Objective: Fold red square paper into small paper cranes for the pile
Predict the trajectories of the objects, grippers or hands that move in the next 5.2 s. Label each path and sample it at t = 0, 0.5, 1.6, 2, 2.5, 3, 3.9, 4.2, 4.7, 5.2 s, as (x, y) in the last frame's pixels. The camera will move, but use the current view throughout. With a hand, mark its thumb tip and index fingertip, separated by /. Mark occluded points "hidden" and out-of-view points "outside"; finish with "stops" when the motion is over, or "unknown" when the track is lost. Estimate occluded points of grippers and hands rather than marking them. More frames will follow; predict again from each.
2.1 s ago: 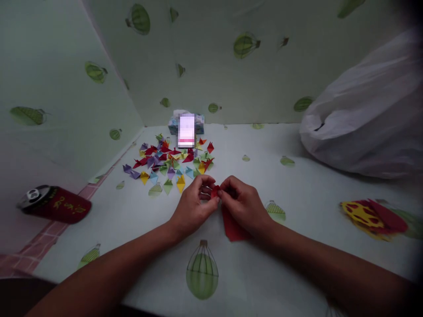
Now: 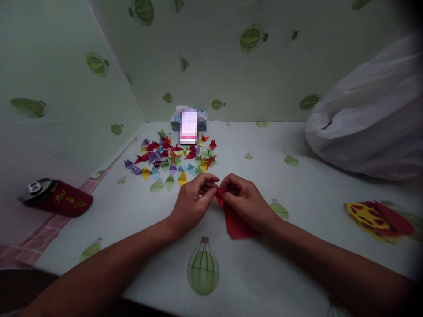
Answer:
left hand: (216, 189)/(219, 182) (219, 190)/(219, 188) (218, 189)/(218, 187) (219, 190)/(218, 187) (215, 195)/(217, 190) (216, 196)/(219, 192) (212, 198)/(213, 202) (211, 194)/(214, 196) (213, 187)/(215, 193) (216, 184)/(218, 185)
right hand: (219, 193)/(222, 194) (221, 187)/(224, 192) (219, 195)/(222, 191) (219, 189)/(224, 190) (226, 193)/(220, 192) (225, 193)/(225, 199) (224, 201)/(223, 203) (218, 195)/(219, 196) (218, 184)/(218, 191) (219, 187)/(225, 194)

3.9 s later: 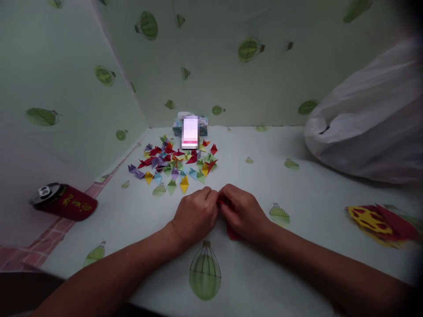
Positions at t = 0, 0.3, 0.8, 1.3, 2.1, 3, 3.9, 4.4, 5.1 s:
left hand: (213, 202)/(214, 205) (212, 198)/(215, 199) (214, 191)/(216, 197) (217, 188)/(219, 189) (224, 192)/(221, 190) (222, 192)/(220, 193) (221, 195)/(221, 197) (223, 198)/(222, 201) (218, 188)/(217, 191)
right hand: (225, 205)/(224, 207) (219, 199)/(220, 200) (218, 187)/(219, 195) (220, 190)/(226, 197) (223, 190)/(228, 198) (222, 191)/(227, 199) (221, 192)/(221, 195) (223, 185)/(224, 198) (220, 189)/(223, 194)

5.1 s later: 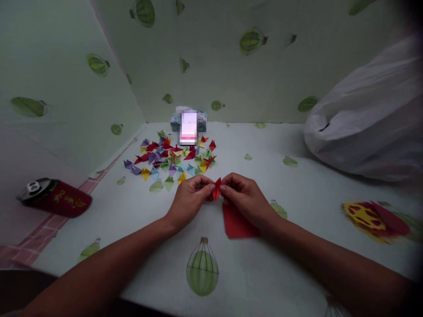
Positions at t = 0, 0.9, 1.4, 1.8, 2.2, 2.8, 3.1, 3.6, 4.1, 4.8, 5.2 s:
left hand: (217, 185)/(216, 188) (216, 186)/(214, 188) (216, 185)/(215, 189) (218, 188)/(218, 187) (218, 187)/(216, 187) (215, 182)/(211, 184) (216, 184)/(213, 186) (216, 184)/(215, 185) (218, 187)/(216, 186) (219, 186)/(211, 178) (223, 192)/(216, 198)

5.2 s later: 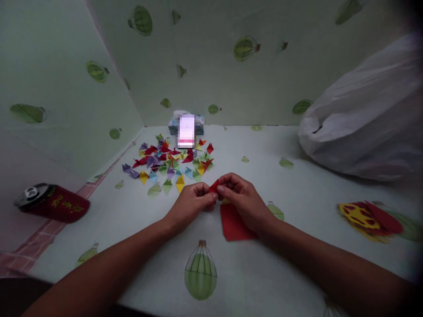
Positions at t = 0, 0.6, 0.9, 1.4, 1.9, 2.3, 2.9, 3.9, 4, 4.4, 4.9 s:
left hand: (220, 194)/(213, 200) (214, 185)/(212, 191) (213, 189)/(210, 194) (215, 185)/(214, 189) (211, 182)/(210, 189) (212, 183)/(209, 190) (212, 183)/(209, 189) (215, 186)/(211, 192) (215, 186)/(211, 192) (217, 187)/(212, 194) (214, 184)/(211, 190)
right hand: (217, 188)/(219, 186) (221, 181)/(224, 188) (215, 187)/(217, 193) (216, 187)/(222, 195) (215, 187)/(219, 199) (210, 195)/(218, 203) (214, 189)/(217, 199) (217, 186)/(219, 196) (216, 187)/(219, 197) (217, 191)/(223, 202) (214, 191)/(218, 199)

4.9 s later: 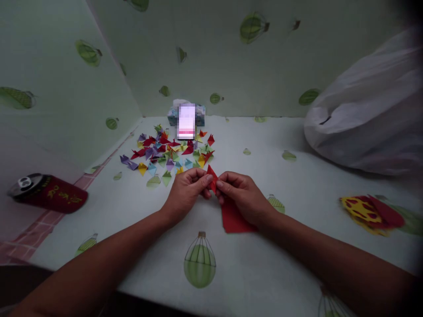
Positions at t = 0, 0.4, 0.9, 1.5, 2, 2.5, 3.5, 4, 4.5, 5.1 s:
partly folded red paper crane: (213, 180) (214, 181) (212, 179) (212, 180) (209, 181) (209, 180) (219, 200) (213, 190) stops
left hand: (214, 176)/(211, 182) (214, 177)/(211, 182) (213, 177)/(210, 182) (213, 177)/(210, 184) (214, 176)/(209, 187) (214, 180)/(209, 191) (225, 195)/(220, 203) (217, 177)/(214, 193) (218, 179)/(214, 194) (218, 182)/(214, 196)
right hand: (214, 182)/(219, 191) (213, 184)/(221, 191) (212, 190)/(219, 194) (210, 189)/(216, 198) (209, 189)/(214, 198) (210, 188)/(218, 198) (216, 181)/(222, 190) (217, 178)/(219, 184) stops

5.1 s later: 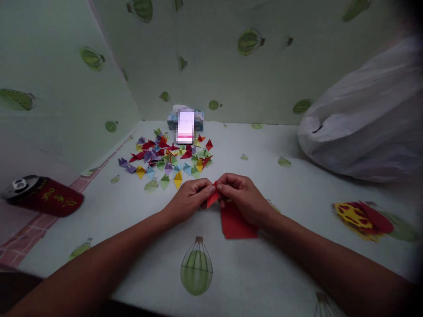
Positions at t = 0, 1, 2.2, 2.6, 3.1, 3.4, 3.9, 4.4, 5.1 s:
partly folded red paper crane: (213, 196) (214, 197) (217, 192) (217, 188) (219, 185) (221, 181) (214, 189) (213, 196) (217, 185)
left hand: (216, 187)/(212, 200) (218, 187)/(213, 200) (222, 195)/(214, 202) (222, 193)/(215, 198) (217, 186)/(212, 194) (214, 183)/(209, 191) (222, 191)/(213, 200) (220, 197)/(213, 203) (214, 182)/(208, 184)
right hand: (214, 185)/(218, 191) (215, 184)/(219, 192) (216, 182)/(223, 191) (218, 179)/(226, 189) (223, 174)/(230, 185) (227, 170)/(234, 182) (217, 183)/(221, 194) (208, 192)/(220, 198) (220, 177)/(231, 192)

